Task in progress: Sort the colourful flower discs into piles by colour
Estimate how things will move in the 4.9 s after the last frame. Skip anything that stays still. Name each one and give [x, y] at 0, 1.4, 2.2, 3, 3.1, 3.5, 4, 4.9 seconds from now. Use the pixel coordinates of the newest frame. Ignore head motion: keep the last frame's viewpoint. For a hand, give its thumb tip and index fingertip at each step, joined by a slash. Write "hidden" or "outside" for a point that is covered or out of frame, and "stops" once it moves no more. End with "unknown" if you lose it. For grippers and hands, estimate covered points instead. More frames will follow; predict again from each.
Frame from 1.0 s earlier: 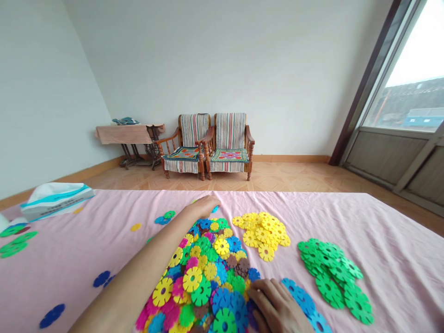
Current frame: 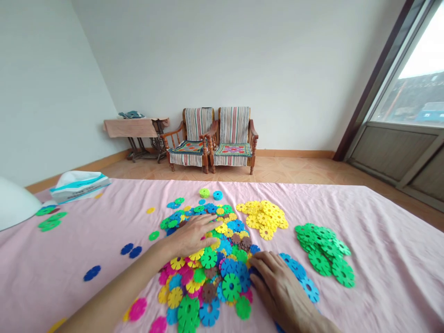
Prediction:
blue flower disc: [243, 276] [247, 271] [287, 266] hidden hidden hidden hidden hidden
blue flower disc: hidden [235, 268] [235, 268] [237, 275] [238, 276] [244, 277] [286, 262] hidden
left hand: [215, 241]/[223, 225] [211, 261]/[219, 259] [215, 266]/[224, 262] [215, 266]/[225, 263] [215, 266]/[225, 263] [215, 266]/[225, 262] [216, 266]/[225, 263] [211, 262]/[214, 267]
right hand: [254, 274]/[248, 270] [247, 280]/[243, 269] [293, 248]/[298, 263] [236, 284]/[231, 270] [236, 287]/[233, 269] [247, 273]/[241, 270] [282, 251]/[280, 257] [223, 237]/[218, 234]

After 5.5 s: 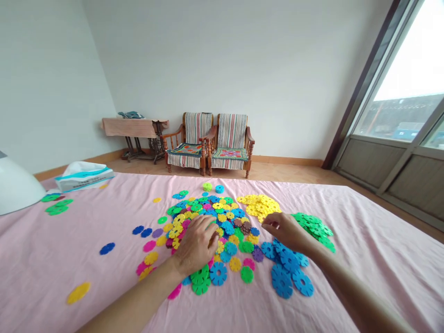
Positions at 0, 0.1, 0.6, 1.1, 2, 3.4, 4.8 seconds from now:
blue flower disc: [238, 214] [238, 214] [238, 212] [277, 226] hidden hidden hidden
blue flower disc: [218, 274] [218, 274] [218, 274] [218, 274] [218, 274] [218, 274] [224, 280]
left hand: [216, 235]/[220, 234] [216, 235]/[219, 234] [215, 236]/[215, 237] [216, 233]/[215, 236] [221, 232]/[219, 236] [203, 226]/[209, 222] [205, 226]/[210, 227]
right hand: [266, 226]/[263, 232] [256, 220]/[251, 222] [245, 214]/[240, 212] [276, 221]/[271, 224] [260, 250]/[242, 224] [232, 215]/[228, 217] [230, 282]/[224, 272]

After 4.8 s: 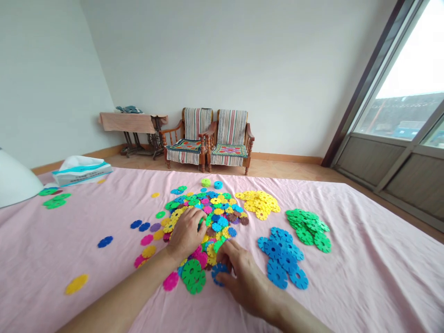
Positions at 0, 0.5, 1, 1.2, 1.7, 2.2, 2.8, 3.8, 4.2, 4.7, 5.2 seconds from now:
blue flower disc: [220, 274] [274, 235] hidden hidden hidden hidden hidden hidden hidden hidden hidden
green flower disc: [191, 272] [191, 272] [191, 272] [200, 276] [261, 219] [293, 217] hidden hidden hidden hidden hidden
green flower disc: [195, 282] [195, 282] [195, 282] [195, 282] [195, 282] [195, 282] [195, 286] [300, 215] hidden hidden hidden
green flower disc: hidden hidden hidden hidden hidden hidden hidden [220, 247] [220, 247] [220, 241] [237, 221]
left hand: [202, 222]/[207, 222] [202, 222]/[206, 223] [198, 217]/[202, 219] [199, 217]/[202, 219] [199, 217]/[202, 218] [199, 217]/[203, 218] [199, 217]/[203, 217] [200, 217]/[203, 218] [204, 221]/[209, 221] [209, 225]/[219, 227] [207, 225]/[216, 228]
right hand: [225, 275]/[220, 266] [263, 231]/[259, 234] [187, 300]/[186, 272] [195, 290]/[197, 285] [265, 217]/[258, 217] [297, 207]/[294, 198] [194, 296]/[193, 286] [303, 211]/[302, 207] [266, 219]/[261, 215] [222, 250]/[218, 235] [247, 222]/[239, 225]

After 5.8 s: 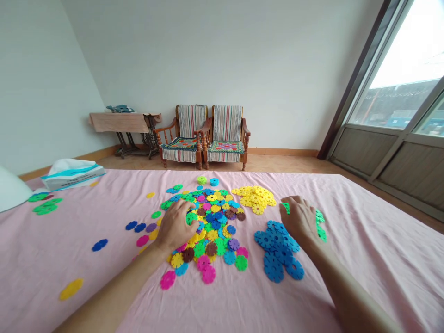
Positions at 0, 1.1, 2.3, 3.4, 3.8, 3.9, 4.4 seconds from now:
green flower disc: [191, 218] [218, 232] [283, 208] hidden hidden hidden hidden
green flower disc: hidden hidden hidden hidden [205, 233] [224, 234] [303, 204]
left hand: [192, 220]/[195, 211] [218, 230]/[220, 224] [210, 232]/[204, 236] [211, 229]/[215, 227] [214, 226]/[217, 231] [220, 231]/[222, 237] [195, 225]/[209, 225]
right hand: [283, 205]/[282, 201] [229, 243]/[225, 236] [276, 206]/[273, 201] [246, 229]/[239, 228] [233, 238]/[228, 233] [232, 238]/[228, 237] [310, 201]/[305, 201]

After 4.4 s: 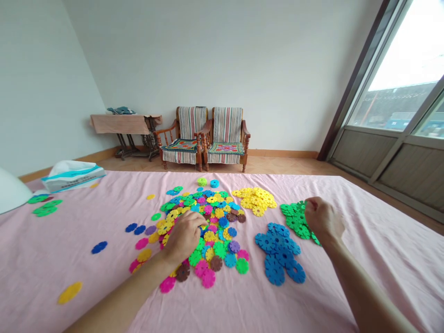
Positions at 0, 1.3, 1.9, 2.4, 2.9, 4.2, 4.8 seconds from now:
green flower disc: hidden hidden [191, 217] [216, 236] hidden hidden hidden
left hand: [195, 227]/[210, 227] [200, 218]/[198, 228] [193, 216]/[197, 212] [214, 228]/[217, 230] [210, 224]/[214, 223] [187, 222]/[197, 218] [201, 222]/[203, 215]
right hand: [311, 203]/[306, 203] [259, 221]/[252, 221] [247, 229]/[242, 232] [236, 239]/[232, 239] unknown

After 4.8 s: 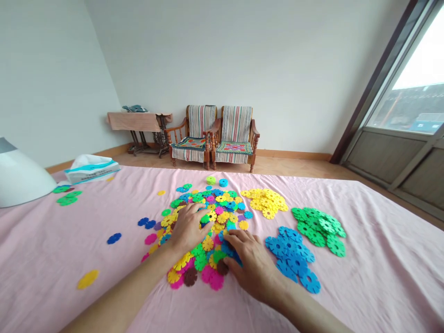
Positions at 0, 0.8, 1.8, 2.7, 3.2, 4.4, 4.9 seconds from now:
yellow flower disc: hidden [212, 215] [268, 213] hidden hidden hidden hidden
yellow flower disc: hidden hidden hidden hidden hidden [208, 255] [245, 216]
left hand: [210, 220]/[212, 213] [210, 214]/[213, 217] [237, 255]/[242, 241] [237, 263]/[243, 242] [214, 214]/[218, 219] [200, 205]/[202, 213] [202, 206]/[202, 215]
right hand: [227, 257]/[222, 241] [233, 250]/[224, 238] [269, 211]/[265, 209] [251, 226]/[241, 226] [231, 248]/[220, 241] [209, 260]/[203, 256] [247, 216]/[243, 217]

